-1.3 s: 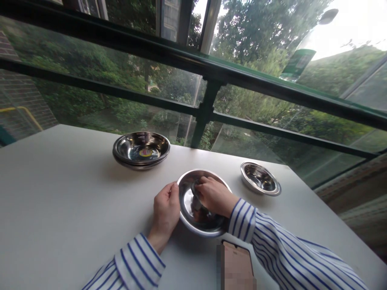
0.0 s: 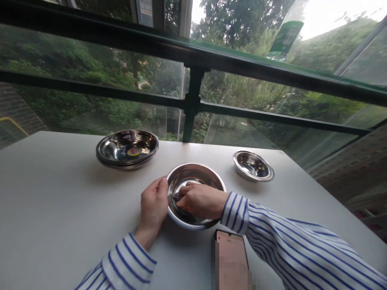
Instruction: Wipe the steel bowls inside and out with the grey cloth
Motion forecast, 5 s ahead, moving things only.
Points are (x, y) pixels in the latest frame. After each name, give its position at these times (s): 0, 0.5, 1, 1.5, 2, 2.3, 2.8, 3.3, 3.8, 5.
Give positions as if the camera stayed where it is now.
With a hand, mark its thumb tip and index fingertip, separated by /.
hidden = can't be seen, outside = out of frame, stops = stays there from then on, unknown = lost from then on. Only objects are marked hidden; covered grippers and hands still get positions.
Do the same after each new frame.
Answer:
grey cloth: (178, 199) (177, 186) (190, 210) (188, 183) (189, 183) (173, 195) (175, 184) (182, 183) (192, 186) (199, 211)
left hand: (168, 179)/(172, 188) (168, 179)/(173, 181) (169, 179)/(173, 186) (170, 178)/(175, 179) (170, 176)/(174, 178) (170, 177)/(173, 182) (169, 177)/(173, 179) (169, 176)/(174, 177) (171, 176)/(176, 180) (175, 177)/(179, 178)
right hand: (186, 208)/(184, 213) (183, 192)/(180, 194) (196, 214)/(192, 220) (190, 184)/(190, 188) (192, 185)/(193, 188) (180, 196)/(179, 197) (181, 190)/(180, 190) (187, 185)/(186, 186) (197, 188)/(195, 191) (204, 216)/(202, 221)

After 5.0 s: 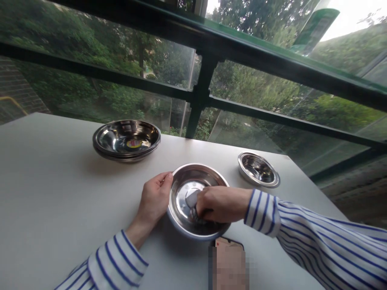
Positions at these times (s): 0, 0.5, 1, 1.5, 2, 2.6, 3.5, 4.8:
grey cloth: (197, 212) (200, 206) (192, 212) (204, 210) (203, 211) (180, 209) (178, 202) (187, 191)
left hand: (175, 174)/(179, 175) (175, 174)/(180, 175) (174, 175)/(178, 181) (175, 175)/(179, 183) (173, 174)/(177, 175) (173, 174)/(176, 176) (174, 175)/(178, 180) (175, 175)/(179, 176)
right hand: (203, 218)/(200, 223) (208, 213)/(198, 219) (199, 217)/(194, 224) (209, 216)/(205, 224) (208, 214)/(206, 222) (190, 212)/(185, 216) (187, 205)/(183, 207) (191, 194)/(192, 195)

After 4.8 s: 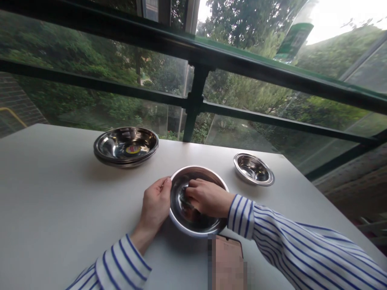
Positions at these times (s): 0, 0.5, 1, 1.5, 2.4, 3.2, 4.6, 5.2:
medium steel bowl: (200, 201) (198, 198) (198, 197) (200, 202) (197, 199) (195, 192) (191, 192) (192, 190)
grey cloth: (186, 194) (175, 195) (198, 193) (177, 204) (182, 211) (174, 197) (199, 222) (201, 220)
left hand: (173, 178)/(178, 179) (170, 179)/(175, 187) (171, 178)/(173, 189) (173, 179)/(178, 182) (170, 179)/(175, 180) (167, 178)/(172, 177) (163, 179)/(168, 179) (162, 180)/(168, 182)
right hand: (190, 196)/(191, 197) (179, 202)/(176, 199) (201, 193)/(200, 194) (183, 211)/(181, 210) (192, 215)/(189, 217) (178, 199)/(174, 198) (209, 237)/(198, 221) (196, 235)/(189, 221)

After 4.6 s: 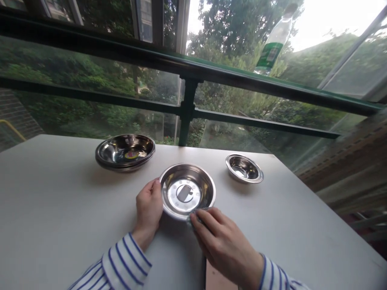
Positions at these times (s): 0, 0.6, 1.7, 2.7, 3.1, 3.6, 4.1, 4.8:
grey cloth: (193, 217) (196, 216) (207, 207) (213, 197) (216, 201) (212, 181) (188, 168) (175, 174)
right hand: (203, 231)/(193, 217) (192, 230)/(185, 217) (208, 216)/(200, 207) (218, 209)/(207, 199) (225, 204)/(212, 194) (214, 183)/(210, 187) (191, 169)/(187, 172) (180, 173)/(176, 174)

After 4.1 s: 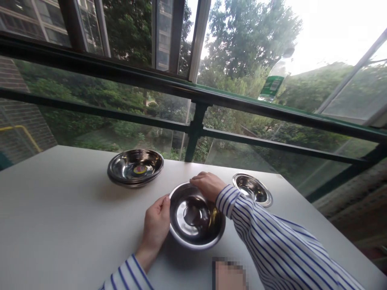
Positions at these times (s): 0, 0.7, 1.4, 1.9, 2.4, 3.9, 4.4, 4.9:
grey cloth: (195, 186) (182, 191) (182, 190) (171, 202) (170, 211) (233, 200) (229, 180) (228, 176)
left hand: (171, 197)/(176, 194) (174, 197)/(179, 196) (171, 193)/(178, 200) (163, 190)/(174, 197) (164, 193)/(175, 195) (216, 212)/(212, 190) (228, 173)/(227, 168) (233, 179)/(221, 167)
right hand: (198, 187)/(194, 189) (187, 190)/(183, 191) (183, 192)/(179, 193) (175, 208)/(168, 206) (175, 222)/(164, 222) (242, 187)/(229, 179) (241, 188)/(230, 170) (243, 176)/(238, 178)

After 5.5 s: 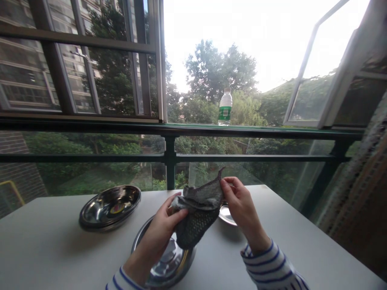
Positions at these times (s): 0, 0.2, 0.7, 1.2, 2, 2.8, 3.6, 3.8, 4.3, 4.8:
grey cloth: (197, 211) (194, 209) (185, 213) (191, 218) (192, 209) (200, 218) (194, 227) (205, 236) (191, 231) (192, 218)
left hand: (188, 207)/(183, 193) (182, 203)/(183, 195) (178, 197)/(178, 192) (170, 197)/(171, 191) (169, 196)/(168, 196) (175, 214)/(178, 211) (171, 195)/(171, 191) (178, 202)/(182, 197) (186, 220)/(190, 204) (185, 214)/(186, 197)
right hand: (221, 180)/(219, 184) (224, 178)/(223, 182) (203, 210)/(199, 190) (213, 191)/(210, 200) (219, 192)/(216, 197) (219, 189)/(219, 182) (211, 210)/(206, 207) (212, 202)/(207, 196) (207, 207)/(209, 183) (206, 209)/(195, 208)

